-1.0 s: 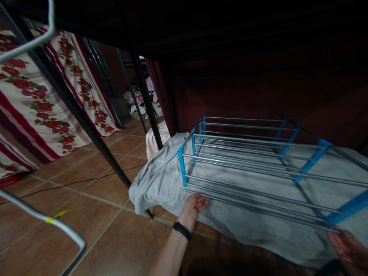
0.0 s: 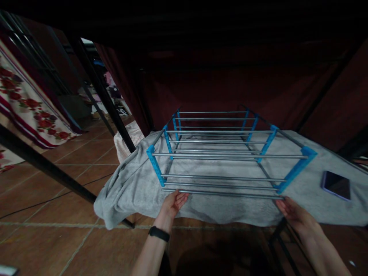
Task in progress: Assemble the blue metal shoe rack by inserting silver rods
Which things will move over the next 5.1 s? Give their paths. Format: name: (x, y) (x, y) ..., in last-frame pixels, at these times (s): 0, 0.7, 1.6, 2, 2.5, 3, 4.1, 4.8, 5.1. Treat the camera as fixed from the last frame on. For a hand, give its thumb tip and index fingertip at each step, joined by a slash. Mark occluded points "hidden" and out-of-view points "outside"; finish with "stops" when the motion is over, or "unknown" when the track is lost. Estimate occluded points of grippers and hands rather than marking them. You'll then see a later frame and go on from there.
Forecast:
loose silver metal rod: (221, 194) (217, 192) (218, 192) (221, 194) (223, 196) (223, 195) (224, 193) (211, 193) (196, 188)
left hand: (179, 191)/(180, 191) (181, 192)/(181, 191) (183, 192)/(183, 191) (183, 192)/(183, 193) (182, 191)/(183, 193) (182, 191)/(183, 193) (181, 192)/(182, 192) (191, 189)/(189, 191) (201, 188)/(199, 188)
right hand: (284, 202)/(287, 199) (279, 203)/(283, 199) (279, 201)/(284, 196) (279, 203)/(283, 198) (279, 204)/(285, 199) (280, 205)/(286, 200) (286, 202)/(290, 199) (277, 204)/(277, 201) (264, 206)/(264, 209)

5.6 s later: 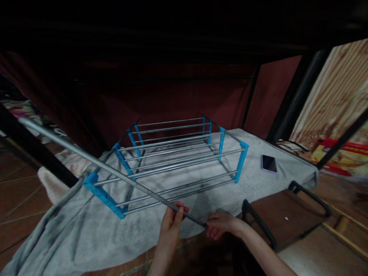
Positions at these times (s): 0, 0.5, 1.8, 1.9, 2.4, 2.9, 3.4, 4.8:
loose silver metal rod: (135, 184) (201, 188) (185, 208) (186, 208) (186, 208) (188, 206) (196, 204) (192, 204)
left hand: (181, 207)/(181, 206) (173, 213)/(176, 206) (149, 225)/(154, 220) (146, 225)/(150, 221) (129, 229)/(130, 228) (128, 223)/(130, 221) (132, 226)/(132, 225) (134, 223)/(132, 223)
right hand: (205, 225)/(208, 231) (219, 197)/(215, 194) (235, 188)/(242, 187) (236, 188)/(244, 187) (237, 187)/(245, 187) (239, 190)/(244, 187) (240, 193)/(244, 188) (237, 193)/(242, 188)

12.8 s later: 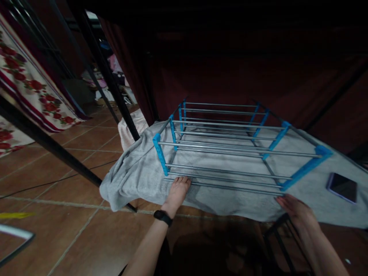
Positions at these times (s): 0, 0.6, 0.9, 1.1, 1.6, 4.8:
left hand: (186, 185)/(191, 184) (185, 184)/(192, 182) (186, 184)/(193, 182) (187, 184)/(194, 182) (189, 186)/(193, 185) (205, 183)/(205, 185)

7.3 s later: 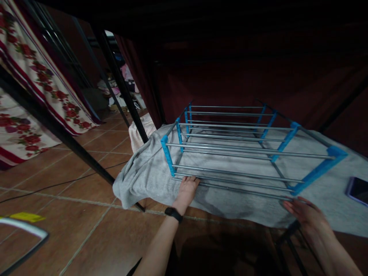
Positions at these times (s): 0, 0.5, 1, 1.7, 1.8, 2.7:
loose silver metal rod: (229, 189) (228, 189) (230, 189) (231, 190) (232, 190) (235, 183)
left hand: (194, 185)/(199, 185) (194, 186)/(198, 186) (197, 187)/(198, 186) (197, 187)/(199, 186) (198, 187)/(199, 187) (196, 182)/(200, 178)
right hand: (290, 203)/(300, 199) (291, 205)/(305, 203) (292, 204)/(302, 201) (292, 204)/(305, 202) (294, 204)/(307, 203) (302, 196)/(308, 196)

